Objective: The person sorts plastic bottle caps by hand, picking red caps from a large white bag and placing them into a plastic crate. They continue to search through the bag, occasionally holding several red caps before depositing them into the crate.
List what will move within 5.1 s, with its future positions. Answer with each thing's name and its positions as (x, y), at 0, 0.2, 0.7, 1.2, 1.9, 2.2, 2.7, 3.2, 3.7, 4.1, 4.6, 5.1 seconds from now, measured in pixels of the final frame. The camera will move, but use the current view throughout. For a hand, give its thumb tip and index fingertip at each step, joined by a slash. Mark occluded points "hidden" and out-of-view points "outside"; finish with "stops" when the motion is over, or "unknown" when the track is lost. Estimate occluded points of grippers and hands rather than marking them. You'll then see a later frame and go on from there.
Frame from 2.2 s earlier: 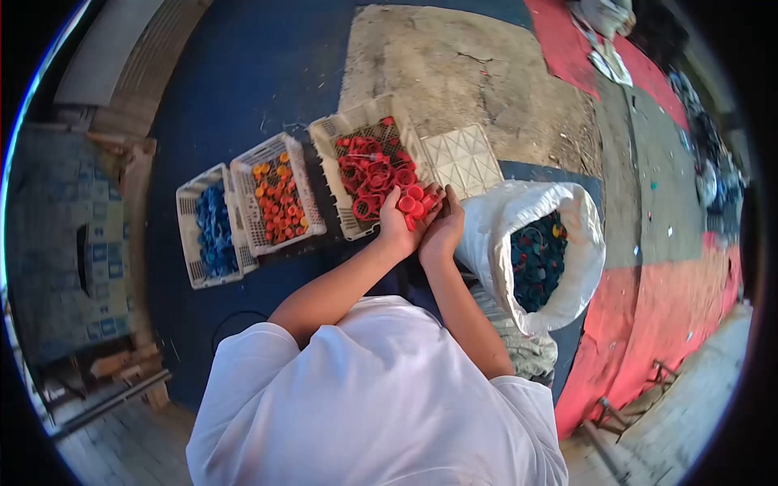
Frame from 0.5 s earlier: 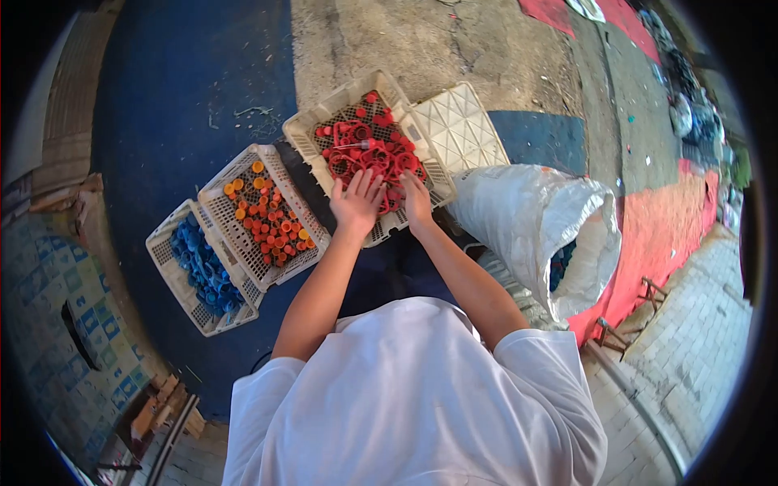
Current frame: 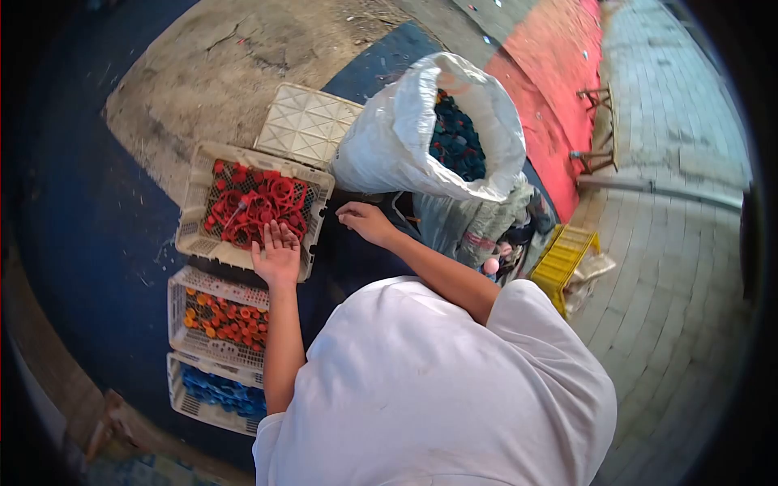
red bottle cap: hidden hidden hidden hidden (482, 137) (492, 140) (487, 140) (444, 134) (452, 143) (438, 147) stops
left hand: (253, 241)/(267, 224) (279, 214)/(294, 202) (363, 187)/(383, 183) (460, 181)/(475, 175) (473, 151)/(478, 146) (485, 134)/(488, 132) (478, 125)/(482, 131) (443, 118)/(447, 124) (456, 128)/(449, 131) (437, 130)/(436, 133) stops
right hand: (342, 219)/(338, 214) (366, 222)/(360, 215) (472, 137)/(474, 134) (466, 152)/(467, 147) (484, 145)/(484, 138) (489, 149)/(495, 140) (487, 153)/(493, 145) (461, 140)/(462, 136) (446, 99)/(446, 90) (433, 98)/(439, 98) (438, 95)/(443, 97) (440, 91)/(447, 96)

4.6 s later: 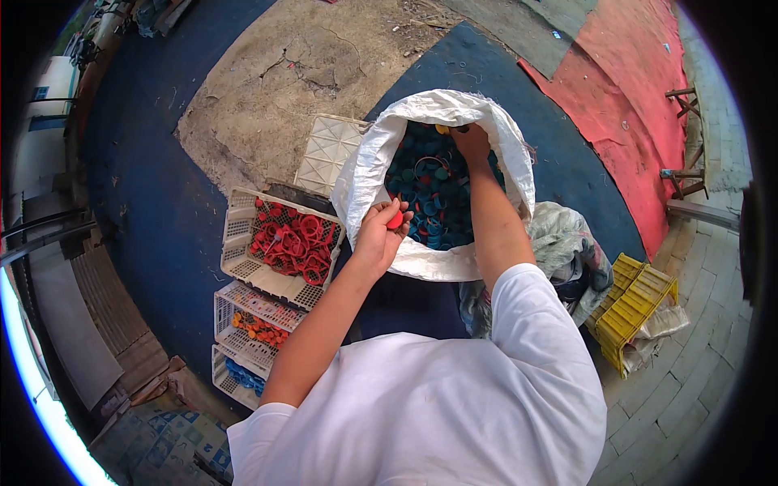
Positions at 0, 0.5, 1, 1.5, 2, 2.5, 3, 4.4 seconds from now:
red bottle cap: (395, 220) (394, 220) (395, 220) (408, 211) (408, 220) (400, 223) (394, 229) (382, 186)
small red bottle cap: hidden hidden hidden (451, 187) (403, 240) (393, 245) (387, 250) (378, 203)
left hand: (394, 201)/(393, 205) (393, 202)/(394, 203) (396, 202)/(395, 204) (406, 190)/(414, 190) (401, 199)/(412, 199) (387, 210)/(402, 195) (380, 216)/(396, 202) (367, 172)/(382, 163)
right hand: (449, 128)/(460, 127) (449, 122)/(465, 125) (450, 129)/(461, 130) (458, 190)/(455, 188) (443, 225)/(446, 219) (460, 188)/(467, 174) (470, 159)/(473, 143) (448, 174)/(444, 163)

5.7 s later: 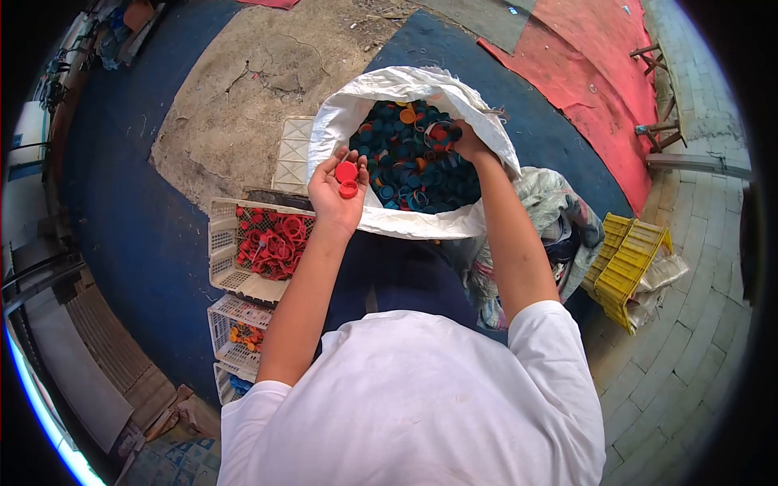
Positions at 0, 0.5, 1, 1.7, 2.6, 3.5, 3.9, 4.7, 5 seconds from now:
red bottle cap: (346, 173) (353, 174) (353, 174) (358, 179) (400, 185) (404, 184) (398, 181) (301, 236) (282, 291)
small red bottle cap: (348, 190) (353, 193) (355, 193) (360, 198) (395, 200) (398, 201) (392, 200) (319, 260) (300, 303)
red bottle cap: hidden hidden hidden (425, 133) (418, 178) (419, 178) (409, 177) (326, 232) (297, 281)
left hand: (332, 159)/(344, 149) (339, 161)/(354, 150) (339, 163)/(354, 151) (347, 165)/(359, 156) (396, 163)/(401, 157) (409, 170)/(403, 158) (396, 168)/(396, 155) (275, 243)/(281, 214) (263, 303)/(264, 287)
right hand: (447, 147)/(446, 128) (438, 132)/(437, 123) (424, 136)/(428, 129) (425, 137)/(427, 127) (415, 188)/(419, 166) (415, 186)/(419, 163) (438, 160)/(443, 143) (326, 199)/(309, 181) (287, 253)/(279, 248)

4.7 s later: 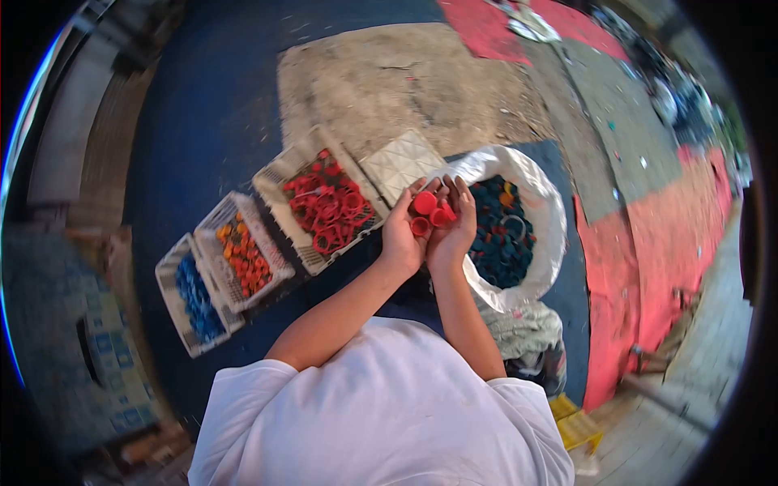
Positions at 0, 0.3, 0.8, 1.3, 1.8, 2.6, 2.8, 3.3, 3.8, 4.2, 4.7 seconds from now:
red bottle cap: (424, 203) (357, 225) (272, 225) (256, 204) hidden hidden hidden hidden hidden hidden hidden
small red bottle cap: (419, 227) (361, 246) (280, 239) hidden hidden hidden hidden hidden hidden hidden hidden
red bottle cap: (442, 215) (377, 229) (289, 222) (267, 208) hidden hidden hidden hidden hidden hidden hidden
left hand: (406, 190)/(425, 179) (339, 218)/(351, 210) (257, 224)/(265, 211) (244, 200)/(251, 194) (249, 190)/(261, 185) (238, 207)/(248, 195) (240, 217)/(252, 203) (286, 217)/(298, 214) (375, 224)/(383, 227) (446, 232)/(441, 231) (445, 240)/(444, 232)
right hand: (467, 196)/(458, 179) (389, 206)/(380, 199) (294, 203)/(293, 195) (275, 189)/(271, 189) (285, 178)/(281, 182) (267, 192)/(273, 184) (278, 209)/(278, 201) (354, 248)/(357, 243) (460, 309)/(467, 301) (502, 262)/(506, 254) (507, 243)/(505, 232)

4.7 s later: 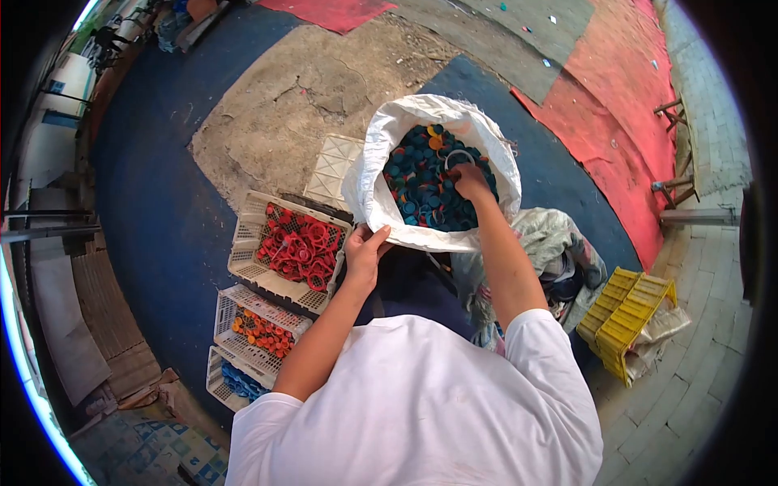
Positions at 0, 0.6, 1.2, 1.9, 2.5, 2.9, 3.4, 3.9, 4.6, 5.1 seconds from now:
small red bottle cap: hidden hidden hidden hidden (430, 187) (401, 192) (395, 196) (379, 195) (365, 200) (369, 203)
left hand: (387, 227)/(384, 219) (388, 226)/(385, 221) (383, 225)/(381, 223) (364, 223)/(356, 211) (410, 172)/(429, 171) (394, 166)/(409, 160) (389, 172)/(405, 166) (381, 170)/(390, 169) (366, 176)/(375, 176) (368, 180)/(377, 179)
right hand: (459, 182)/(452, 173) (451, 187)/(449, 173) (448, 183)/(449, 177) (440, 190)/(451, 189) (420, 197)/(430, 177) (463, 167)/(458, 167) (410, 214)/(410, 191) (440, 217)/(440, 207) (429, 185)/(430, 172) (420, 203)/(420, 193)

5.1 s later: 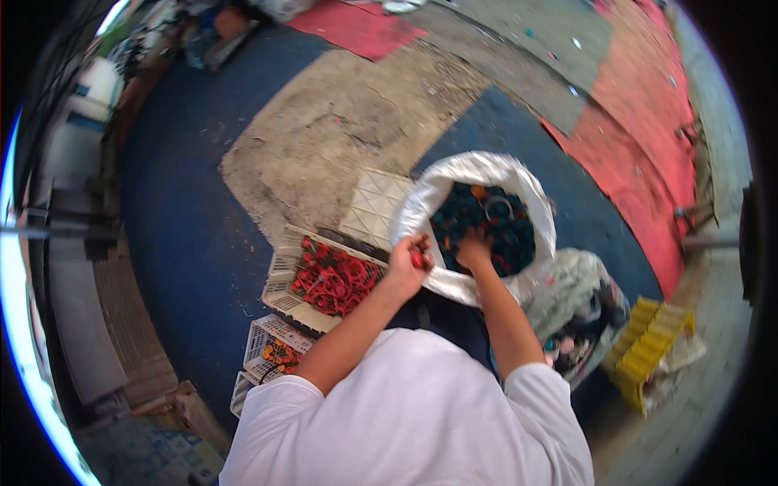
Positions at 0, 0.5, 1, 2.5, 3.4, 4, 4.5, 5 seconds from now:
small red bottle cap: (418, 259) (418, 267) (418, 268) (471, 238) (451, 248) (457, 247) (462, 247) (427, 250)
orange-red bottle cap: hidden hidden (456, 252) hidden (487, 243) (469, 258) (443, 262) (407, 269)
white bottle cap: hidden hidden hidden (493, 224) (467, 243) hidden hidden (467, 239)
left hand: (418, 237)/(426, 236) (419, 243)/(428, 243) (420, 246)/(430, 246) (474, 224)/(471, 239) (458, 233)/(460, 218) (461, 220)/(482, 217) (437, 230)/(462, 218) (392, 236)/(424, 218)
right hand: (461, 252)/(461, 241) (458, 266)/(451, 253) (454, 263)/(453, 245) (486, 232)/(499, 223) (497, 233)/(486, 226) (468, 255)/(469, 246) (500, 241)/(502, 228) (478, 230)/(475, 221)

